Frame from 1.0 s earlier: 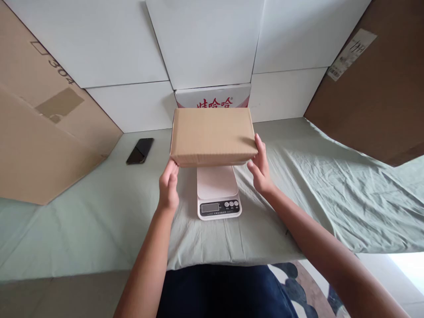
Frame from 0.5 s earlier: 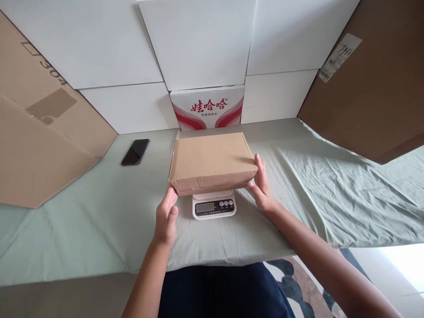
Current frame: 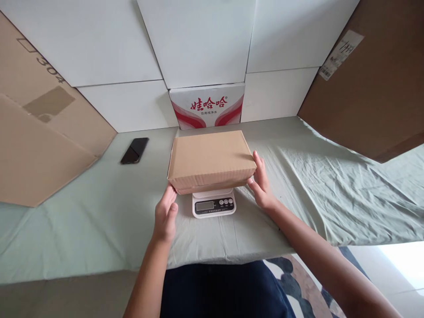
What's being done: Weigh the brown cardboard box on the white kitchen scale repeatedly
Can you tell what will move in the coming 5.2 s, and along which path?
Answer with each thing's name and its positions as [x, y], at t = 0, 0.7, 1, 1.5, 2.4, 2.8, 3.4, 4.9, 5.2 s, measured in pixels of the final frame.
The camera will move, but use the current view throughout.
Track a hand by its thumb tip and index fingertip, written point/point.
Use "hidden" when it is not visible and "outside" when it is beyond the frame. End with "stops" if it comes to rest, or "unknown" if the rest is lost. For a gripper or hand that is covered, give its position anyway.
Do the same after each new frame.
brown cardboard box: [211, 162] [211, 161] [211, 158] [208, 138] [208, 140] [207, 140] [209, 149] [212, 151] [209, 135]
left hand: [176, 201]/[174, 177] [165, 201]/[170, 179] [169, 197]/[174, 175] [180, 155]/[186, 147] [172, 154]/[180, 148] [179, 156]/[179, 146] [165, 193]/[168, 171] [171, 191]/[172, 170] [180, 153]/[184, 145]
right hand: [247, 180]/[254, 152] [253, 177]/[253, 152] [251, 176]/[251, 149] [232, 147]/[235, 130] [241, 146]/[241, 132] [235, 150]/[236, 131] [253, 174]/[256, 142] [253, 179]/[256, 149] [237, 145]/[239, 127]

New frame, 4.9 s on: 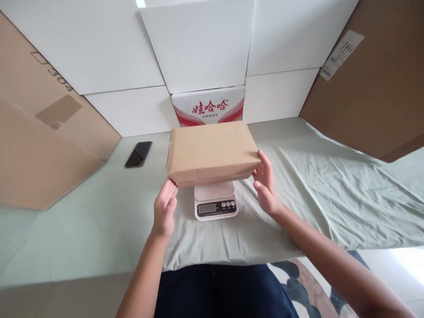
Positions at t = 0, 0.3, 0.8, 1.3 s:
brown cardboard box: [213, 154] [210, 138] [211, 143] [210, 143]
left hand: [173, 194]/[174, 173] [182, 156]/[186, 148] [174, 157]/[178, 150] [183, 159]/[187, 151]
right hand: [254, 181]/[257, 151] [238, 148]/[240, 130] [241, 148]/[245, 133] [236, 150]/[238, 135]

